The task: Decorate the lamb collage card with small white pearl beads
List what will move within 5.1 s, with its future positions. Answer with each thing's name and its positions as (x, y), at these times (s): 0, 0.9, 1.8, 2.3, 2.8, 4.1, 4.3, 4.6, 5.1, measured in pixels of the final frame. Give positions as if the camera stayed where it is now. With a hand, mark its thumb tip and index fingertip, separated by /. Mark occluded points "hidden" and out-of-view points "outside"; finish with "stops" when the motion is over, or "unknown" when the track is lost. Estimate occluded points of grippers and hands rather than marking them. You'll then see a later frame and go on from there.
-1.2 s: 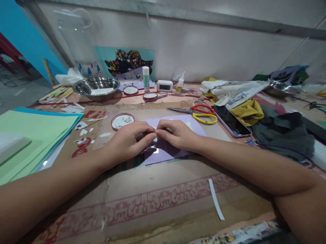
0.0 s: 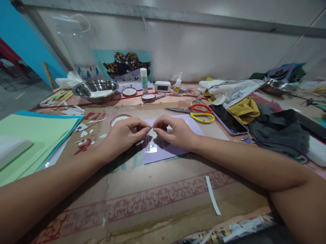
left hand: (149, 129)/(149, 132) (150, 132)/(150, 134) (150, 136)/(149, 137) (151, 134)/(150, 137) (102, 93)/(94, 108) (114, 120)/(117, 123) (118, 124)/(116, 128) (120, 124)/(115, 127) (116, 117)/(116, 120)
right hand: (155, 131)/(154, 130) (153, 140)/(152, 143) (155, 142)/(154, 147) (159, 144)/(155, 148) (158, 144)/(154, 148) stops

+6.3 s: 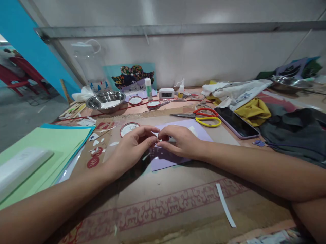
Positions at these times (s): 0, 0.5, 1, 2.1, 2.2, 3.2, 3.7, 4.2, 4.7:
left hand: (157, 138)/(159, 132) (156, 136)/(157, 135) (148, 130)/(147, 139) (122, 113)/(123, 96) (126, 115)/(127, 104) (157, 145)/(159, 152) (158, 146)/(157, 153) (155, 143)/(154, 152) (156, 144)/(159, 147)
right hand: (157, 144)/(159, 142) (160, 139)/(157, 142) (161, 139)/(160, 141) (161, 144)/(161, 146) (161, 144)/(161, 146) (160, 147)/(162, 147) (160, 148)/(162, 148) (161, 144)/(158, 146) (161, 142)/(158, 144)

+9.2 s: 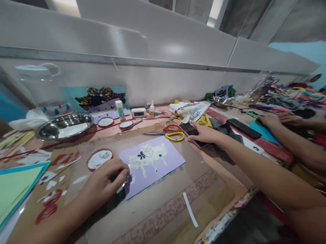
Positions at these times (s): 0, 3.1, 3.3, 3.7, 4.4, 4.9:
clear sheet of pearl bead stickers: (127, 180) hidden (127, 180) (128, 174) (128, 179) (128, 179)
right hand: (189, 136)/(191, 122) (125, 175)/(125, 175) (127, 173)/(125, 171) (132, 164)/(131, 163) (129, 168)/(130, 166) (130, 169)/(129, 167)

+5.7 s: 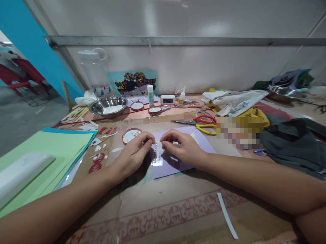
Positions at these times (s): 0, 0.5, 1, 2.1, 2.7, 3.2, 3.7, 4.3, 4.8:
clear sheet of pearl bead stickers: (157, 154) (157, 155) (157, 156) (157, 156) (157, 156) (159, 158) (159, 161) stops
left hand: (152, 139)/(153, 145) (148, 135)/(147, 144) (117, 112)/(115, 119) (124, 124)/(121, 112) (127, 122)/(128, 111) (159, 159)/(164, 146) (158, 159)/(163, 149) stops
right hand: (163, 143)/(161, 143) (162, 146)/(161, 146) (162, 145)/(161, 146) (162, 148)/(159, 148) (162, 147)/(160, 148) (161, 151)/(160, 152) (161, 156)/(161, 158) (164, 157)/(161, 159) (168, 160)/(163, 163)

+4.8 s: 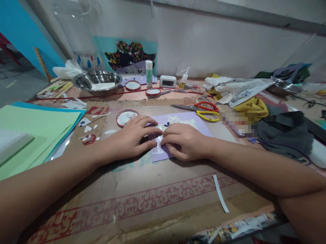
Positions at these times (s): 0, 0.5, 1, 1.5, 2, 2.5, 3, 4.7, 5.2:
left hand: (157, 142)/(163, 134) (146, 121)/(144, 124) (131, 117)/(133, 118) (132, 116)/(130, 117) (129, 114)/(128, 113) (124, 109)/(127, 109) (127, 111)/(124, 114) unknown
right hand: (167, 144)/(162, 147) (165, 141)/(162, 145) (166, 136)/(161, 139) (166, 137)/(160, 140) stops

